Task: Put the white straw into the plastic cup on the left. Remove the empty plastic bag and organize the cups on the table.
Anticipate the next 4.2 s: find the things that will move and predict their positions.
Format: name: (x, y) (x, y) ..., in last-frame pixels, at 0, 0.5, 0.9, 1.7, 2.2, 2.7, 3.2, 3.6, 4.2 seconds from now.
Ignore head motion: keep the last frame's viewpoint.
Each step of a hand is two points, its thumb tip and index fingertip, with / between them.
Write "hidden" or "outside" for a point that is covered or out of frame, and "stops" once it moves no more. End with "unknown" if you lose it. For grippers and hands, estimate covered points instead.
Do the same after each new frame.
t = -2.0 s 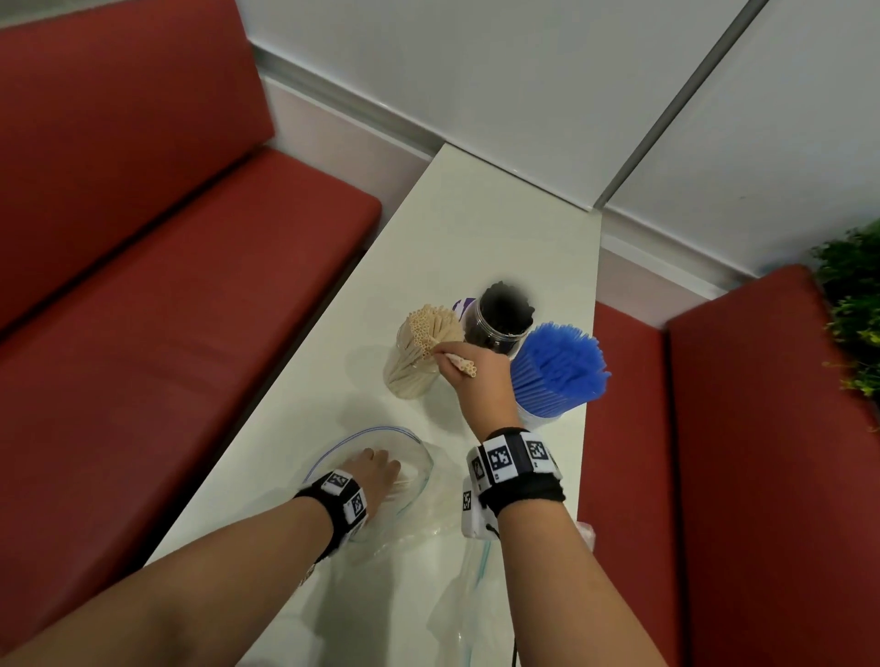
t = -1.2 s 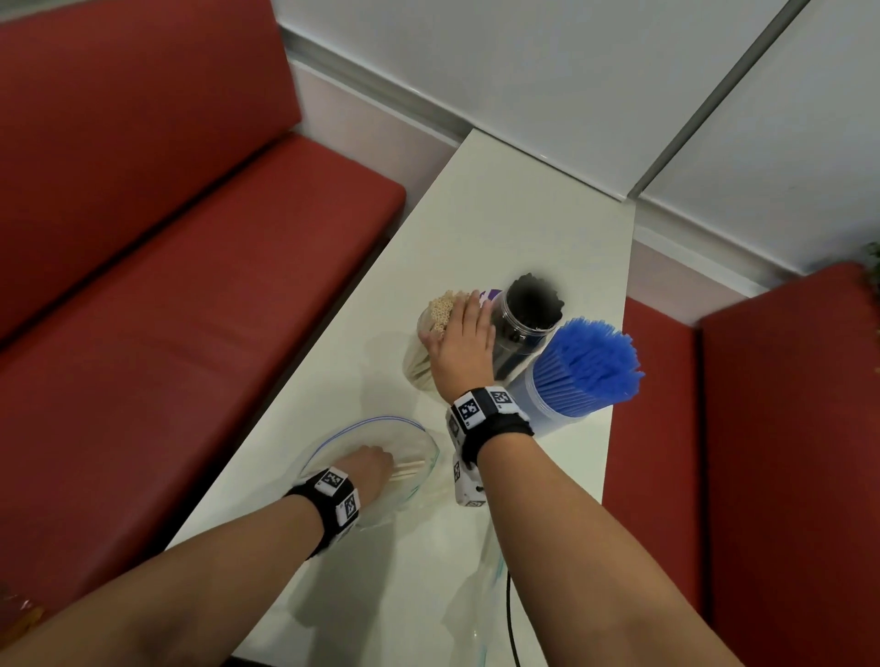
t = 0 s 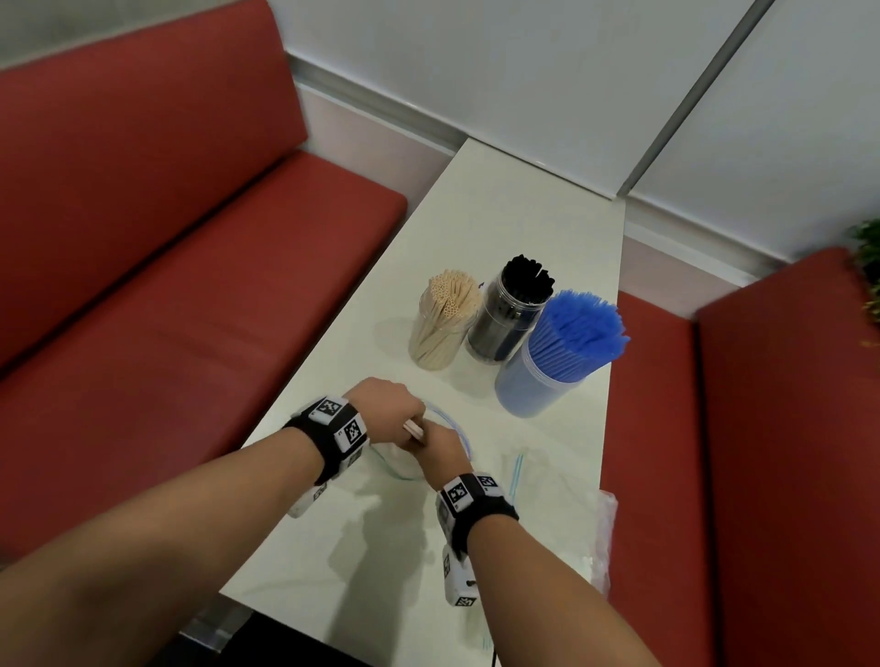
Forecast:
clear zip bag with blue seal: (406, 481) (400, 478) (409, 461) (415, 497) (415, 497) (419, 476) (409, 470) (403, 452) (399, 439)
bundle of white straws: (414, 430) (437, 407) (484, 376) (463, 321) (455, 353) (501, 280) (482, 291) hidden hidden
left hand: (412, 434)/(410, 419) (380, 407)/(397, 406) (376, 395)/(388, 396) (449, 351)/(459, 368) (430, 372)/(428, 383) (408, 412)/(407, 424) (403, 458)/(406, 442) (419, 456)/(415, 438) (428, 418)/(410, 426)
right hand: (404, 437)/(409, 437) (420, 433)/(432, 443) (461, 386)/(452, 398) (449, 273)/(457, 284) (440, 349)/(439, 349) (488, 275)/(481, 275) (458, 294)/(455, 296) (446, 273)/(446, 264) (421, 298)/(454, 265)

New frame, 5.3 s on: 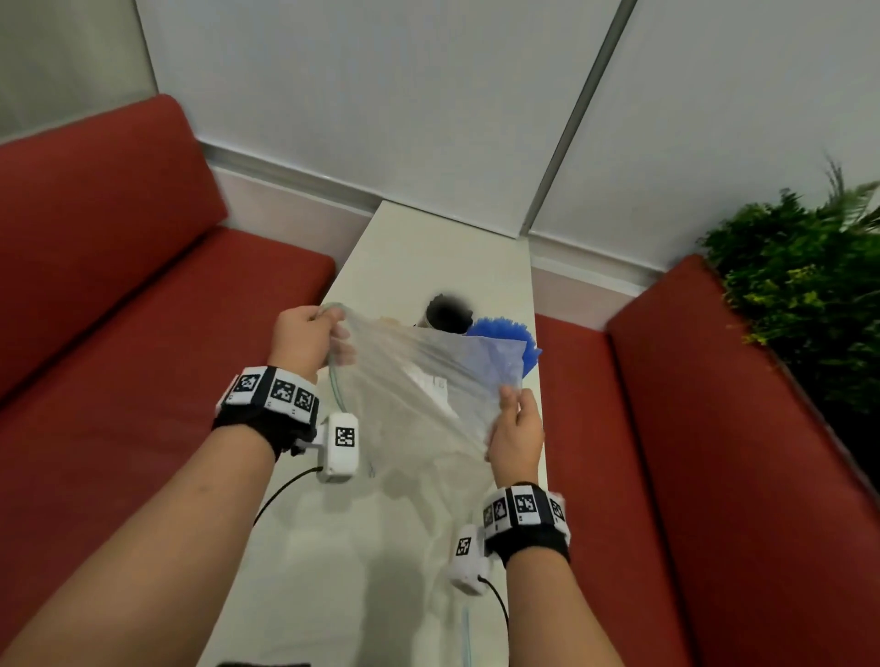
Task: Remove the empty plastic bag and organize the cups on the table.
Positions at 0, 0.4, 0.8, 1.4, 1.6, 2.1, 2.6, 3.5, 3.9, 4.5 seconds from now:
clear zip bag with blue seal: (424, 385) (454, 379) (484, 387) (485, 416) (517, 437) (518, 401) (477, 459) (513, 526) (485, 499) (248, 467)
flat clear zip bag: (481, 619) (481, 619) (481, 619) (481, 619) (481, 619) (481, 619) (481, 619) (481, 619) (513, 559) (251, 464)
left hand: (337, 314)/(345, 321) (356, 290)/(379, 305) (370, 341)/(384, 352) (508, 327)/(499, 329) (516, 359)/(515, 356) (462, 342)/(470, 340) (398, 392)/(417, 407) (524, 552)/(458, 494) (469, 536)/(463, 528) (217, 445)/(234, 449)
right hand: (507, 385)/(499, 411) (538, 389)/(521, 409) (562, 396)/(540, 409) (484, 417)/(497, 381) (482, 427)/(491, 362) (530, 387)/(527, 366) (548, 390)/(551, 376) (499, 555)/(561, 537) (474, 545)/(500, 518) (299, 459)/(275, 450)

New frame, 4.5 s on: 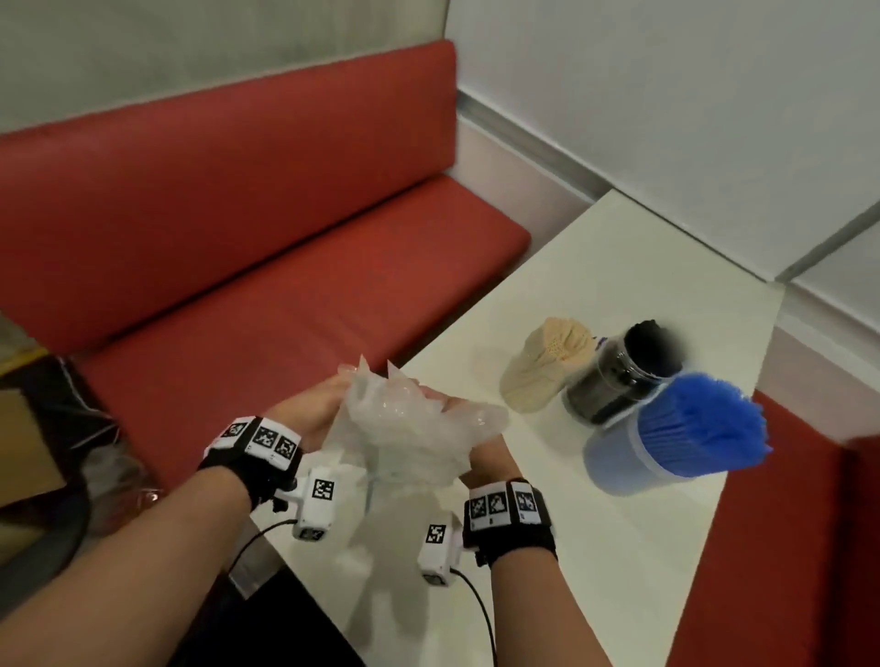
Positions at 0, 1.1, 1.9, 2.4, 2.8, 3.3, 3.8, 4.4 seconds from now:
clear zip bag with blue seal: (406, 429) (282, 446) hidden hidden hidden hidden hidden hidden
flat clear zip bag: (419, 447) (233, 394) hidden hidden hidden hidden hidden hidden
clear cup of white straws: (546, 364) (546, 364) (546, 364) (546, 364) (560, 358) (568, 346) (590, 313) (603, 297)
cup of blue straws: (674, 437) (674, 437) (674, 437) (674, 437) (674, 437) (707, 407) (722, 368) (728, 348)
left hand: (383, 383)/(394, 392) (269, 446)/(279, 433) (286, 442)/(295, 442) (433, 330)/(444, 325) (564, 410)/(548, 321) (591, 358)/(565, 290) (610, 321)/(589, 261) (619, 305)/(597, 249)
right hand: (440, 428)/(425, 410) (292, 440)/(289, 433) (288, 428)/(296, 422) (430, 318)/(444, 308) (591, 464)/(637, 494) (653, 404)/(716, 418) (677, 378)/(739, 376) (683, 363)/(761, 370)

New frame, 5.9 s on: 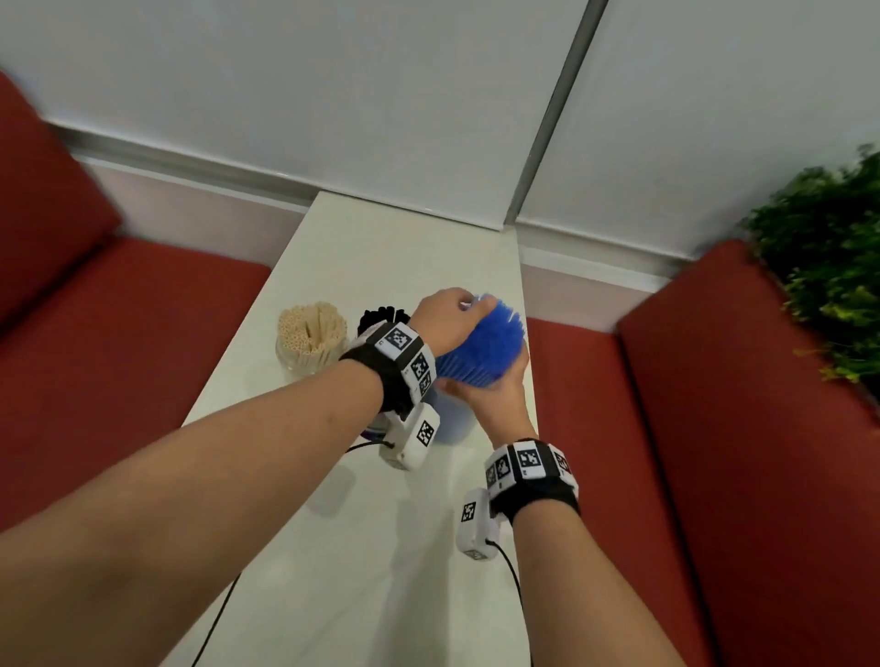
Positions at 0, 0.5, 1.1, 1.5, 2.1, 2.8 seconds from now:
clear cup of white straws: (311, 340) (311, 340) (311, 340) (311, 340) (294, 371) (283, 378)
jar of black straws: (381, 330) (381, 330) (381, 330) (381, 330) (368, 385) (393, 350)
left hand: (494, 296)/(476, 298) (476, 267)/(477, 247) (418, 283)/(440, 265) (343, 385)/(345, 295) (339, 319)/(334, 305) (267, 368)/(275, 329)
right hand: (437, 384)/(504, 332) (476, 337)/(561, 299) (495, 317)/(530, 285) (344, 337)/(362, 297) (369, 289)/(374, 292) (264, 348)/(272, 291)

